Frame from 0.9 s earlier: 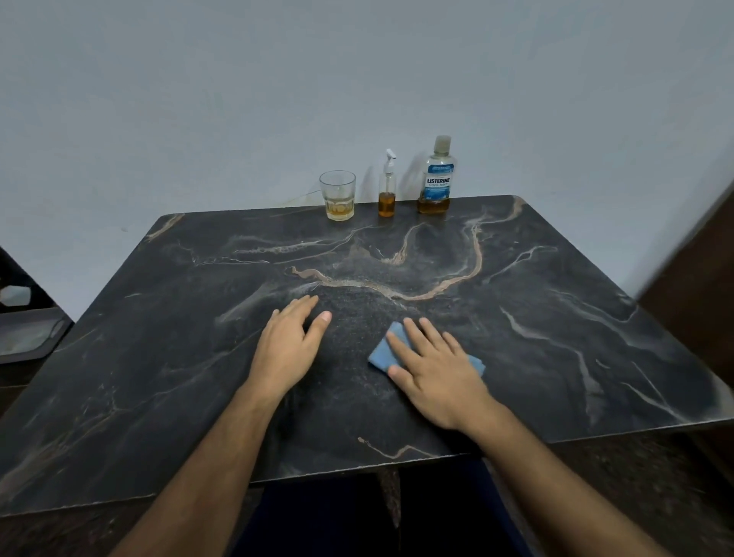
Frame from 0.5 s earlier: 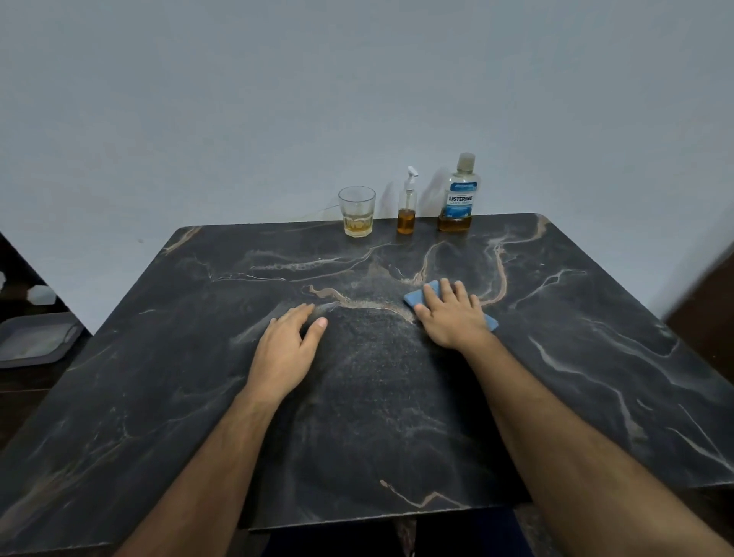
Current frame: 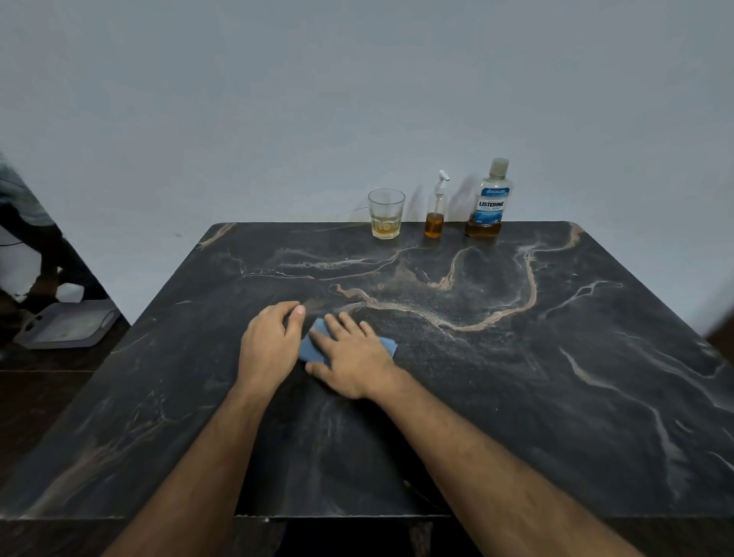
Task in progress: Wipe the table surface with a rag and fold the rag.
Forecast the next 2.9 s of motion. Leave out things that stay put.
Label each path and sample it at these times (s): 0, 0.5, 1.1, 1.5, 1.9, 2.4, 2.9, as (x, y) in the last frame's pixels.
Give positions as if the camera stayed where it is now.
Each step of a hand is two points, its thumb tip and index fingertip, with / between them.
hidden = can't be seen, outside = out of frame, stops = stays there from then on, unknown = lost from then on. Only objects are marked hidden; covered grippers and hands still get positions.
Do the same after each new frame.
blue striped rag: (346, 345) (429, 370) (394, 325) (378, 312) (353, 271) (337, 232) (337, 235)
left hand: (297, 308)/(299, 308) (345, 312)/(355, 348) (385, 303)/(394, 303) (355, 289)/(364, 298) (329, 264)/(334, 259) (322, 226)/(320, 222) (321, 228)/(320, 226)
right hand: (308, 362)/(312, 325) (408, 337)/(388, 340) (406, 285)/(404, 269) (393, 301)/(392, 305) (362, 265)/(369, 265) (353, 227)/(353, 224) (357, 229)/(354, 232)

